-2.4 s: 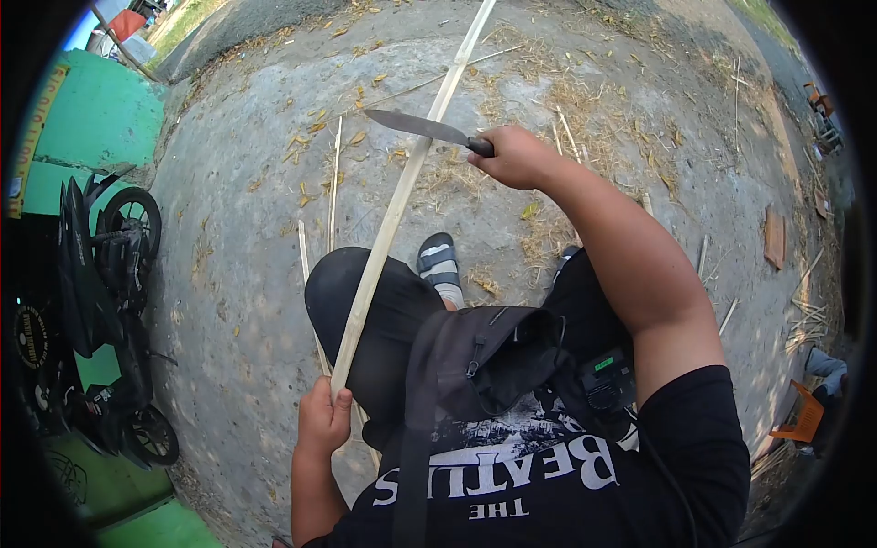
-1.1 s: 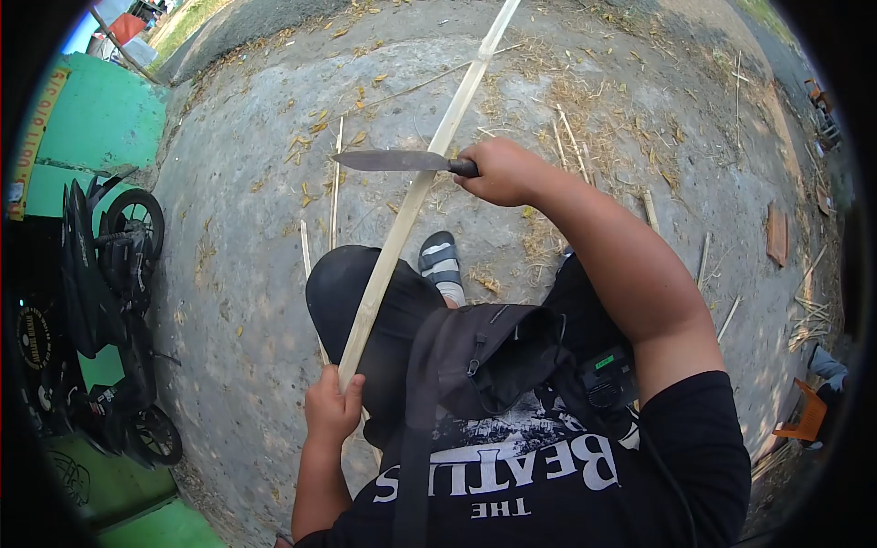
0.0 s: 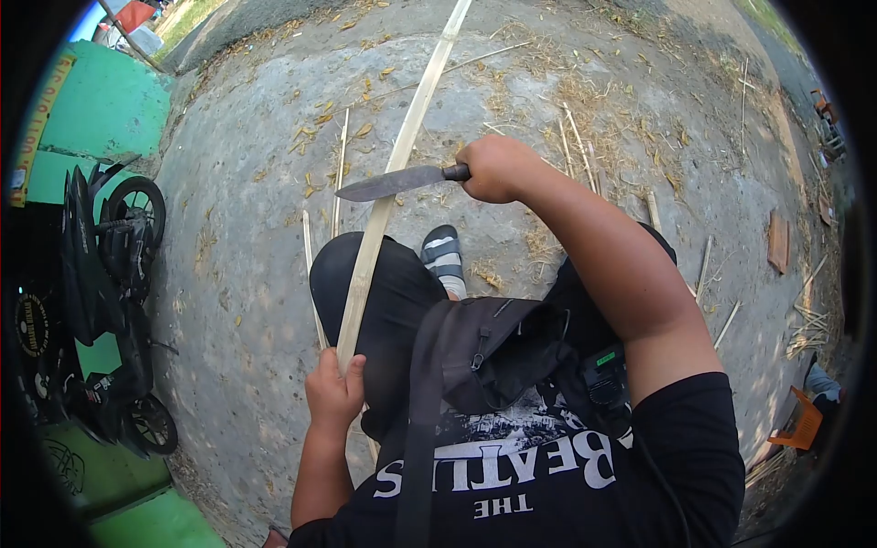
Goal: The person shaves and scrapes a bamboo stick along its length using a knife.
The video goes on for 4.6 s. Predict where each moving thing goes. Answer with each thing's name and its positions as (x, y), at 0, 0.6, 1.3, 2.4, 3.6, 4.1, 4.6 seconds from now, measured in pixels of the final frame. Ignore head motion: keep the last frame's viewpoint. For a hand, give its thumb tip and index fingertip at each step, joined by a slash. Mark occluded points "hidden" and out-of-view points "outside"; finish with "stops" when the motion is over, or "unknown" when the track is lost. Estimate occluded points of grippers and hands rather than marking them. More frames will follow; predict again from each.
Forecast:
large knife with dark handle: (407, 179) (405, 187) (400, 216) (426, 132) (394, 181) (400, 178) (404, 160)
right hand: (475, 180)/(473, 177) (469, 192)/(468, 190) (465, 209)/(459, 202) (482, 154)/(479, 149) (464, 186)/(461, 183) (468, 187)/(464, 183) (472, 177)/(469, 171)

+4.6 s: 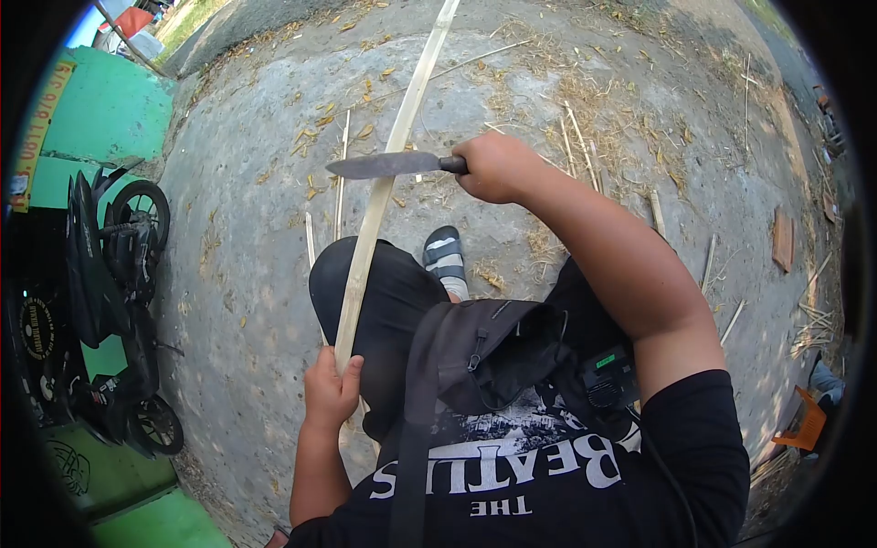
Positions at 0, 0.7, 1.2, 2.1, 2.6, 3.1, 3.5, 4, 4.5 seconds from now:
large knife with dark handle: (401, 163) (390, 173) (384, 206) (411, 140) (388, 199) (392, 190) (386, 204) (376, 192) (377, 168)
long flat bamboo strip: (385, 182) (386, 157) (386, 173) (396, 167) (383, 173) (389, 169) (372, 172) (375, 170) (372, 184)
right hand: (470, 180)/(467, 174) (457, 190)/(455, 185) (456, 195)/(452, 190) (470, 167)/(467, 163) (461, 204)/(457, 199) (460, 188)/(456, 186) (440, 214)/(448, 188) (428, 199)/(446, 186) (422, 190)/(448, 178)

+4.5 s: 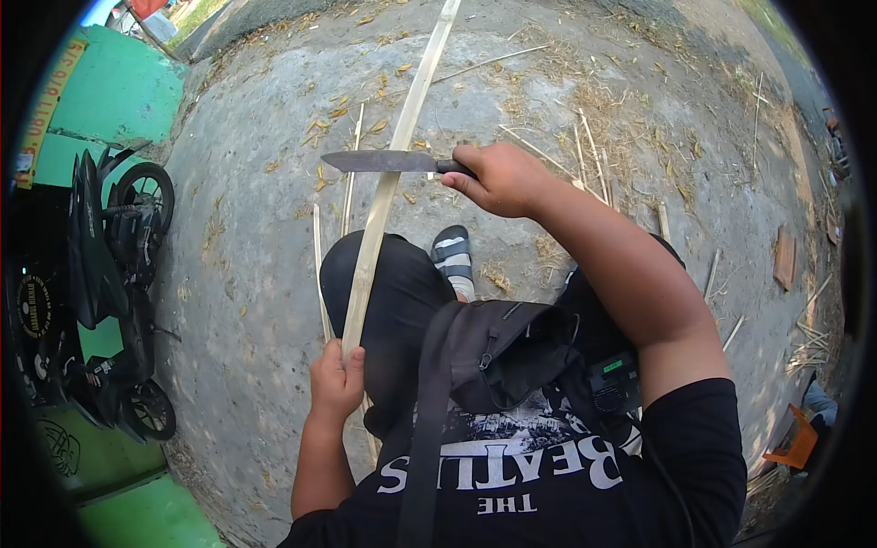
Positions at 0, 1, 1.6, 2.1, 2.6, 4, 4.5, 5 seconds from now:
large knife with dark handle: (397, 162) (443, 88) (434, 109) (402, 184) (400, 180) (424, 130) (393, 208) (432, 104)
long flat bamboo strip: (389, 178) (406, 148) (416, 127) (415, 134) (419, 132) (404, 149) (395, 143) (404, 151)
right hand: (442, 188)/(467, 177) (485, 124)/(504, 137) (473, 140)/(492, 146) (455, 197)/(476, 183) (455, 194)/(473, 182) (464, 156)/(487, 155) (442, 217)/(467, 199) (467, 135)/(486, 145)

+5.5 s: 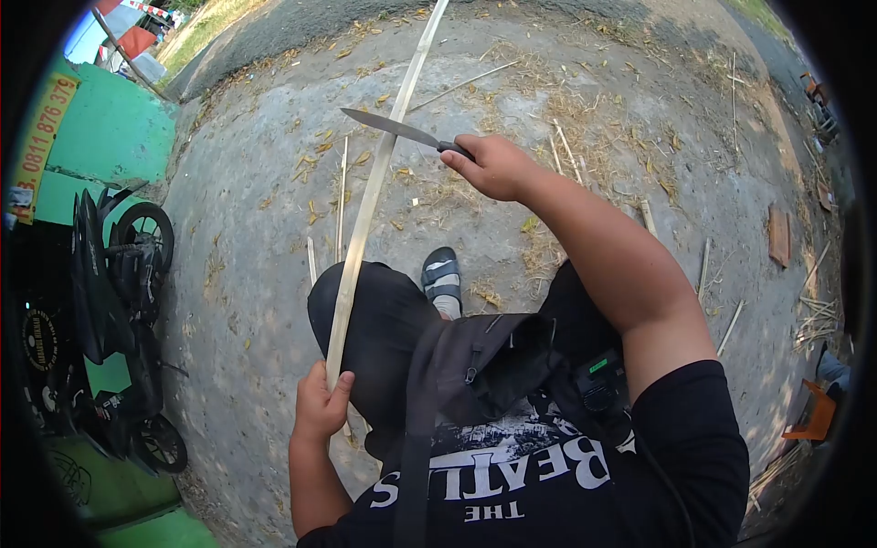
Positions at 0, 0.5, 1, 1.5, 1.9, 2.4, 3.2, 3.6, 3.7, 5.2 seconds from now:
large knife with dark handle: (408, 133) (387, 158) (456, 64) (457, 61) (447, 61) (388, 173) (385, 183) (378, 189) (379, 196) (391, 165)
long flat bamboo strip: (375, 178) (370, 177) (415, 182) (429, 168) (441, 142) (397, 129) (409, 143) (415, 148) (414, 152) (388, 145)
left hand: (351, 371)/(337, 385) (352, 370)/(337, 381) (365, 390)/(350, 393) (373, 366)/(332, 341) (400, 296)/(376, 274) (378, 266)/(363, 267) (375, 270)/(367, 265) (376, 271)/(368, 268) (375, 271)/(366, 268) (369, 265)/(363, 266)
right hand: (442, 159)/(460, 163) (429, 180)/(451, 176) (447, 127)/(459, 135) (444, 140)/(461, 135) (447, 140)/(462, 137) (449, 189)/(455, 176) (447, 190)/(452, 181) (442, 190)/(447, 184) (442, 193)/(446, 186) (452, 178)/(456, 171)

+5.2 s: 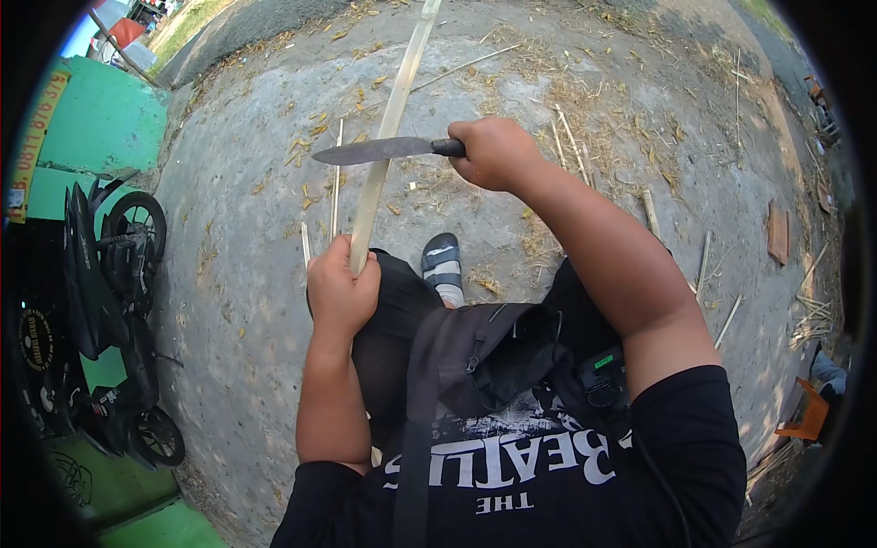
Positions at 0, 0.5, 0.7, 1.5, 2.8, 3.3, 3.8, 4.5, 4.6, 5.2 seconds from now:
large knife with dark handle: (392, 148) (380, 178) (397, 147) (404, 129) (386, 166) (400, 147) (378, 187) (378, 180) (391, 177) (401, 146)
long flat bamboo strip: (389, 127) (387, 129) (394, 127) (388, 143) (411, 133) (398, 128) (386, 132) (395, 132) (402, 136) (407, 128)

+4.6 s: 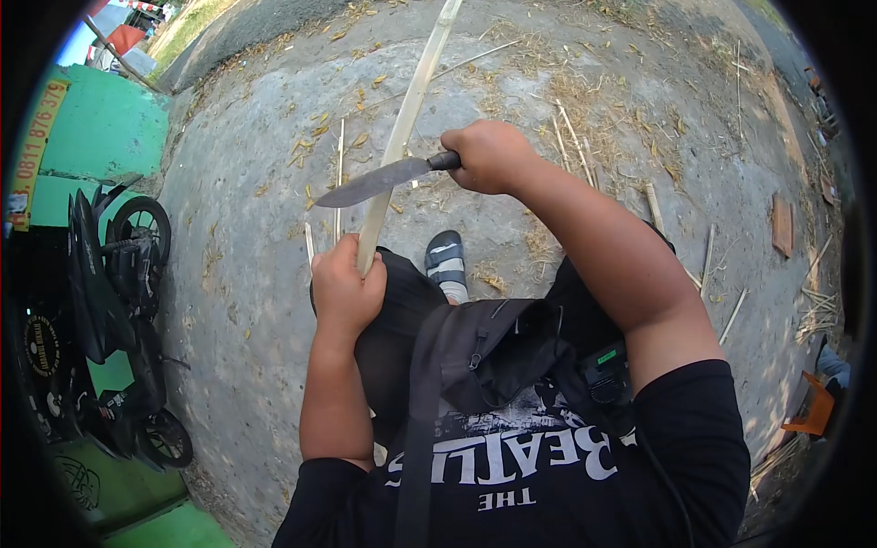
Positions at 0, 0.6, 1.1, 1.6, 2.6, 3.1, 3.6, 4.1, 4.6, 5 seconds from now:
large knife with dark handle: (391, 175) (400, 144) (386, 176) (388, 154) (387, 173) (394, 150) (392, 153) (407, 132) (386, 169) (392, 154)
right hand: (455, 170)/(458, 162) (467, 159)/(469, 153) (457, 174)/(458, 166) (460, 168)/(461, 160) (465, 172)/(464, 166) (465, 162)/(466, 157) (463, 161)/(466, 153) (472, 149)/(473, 143) (455, 173)/(460, 166) (458, 161)/(462, 154)

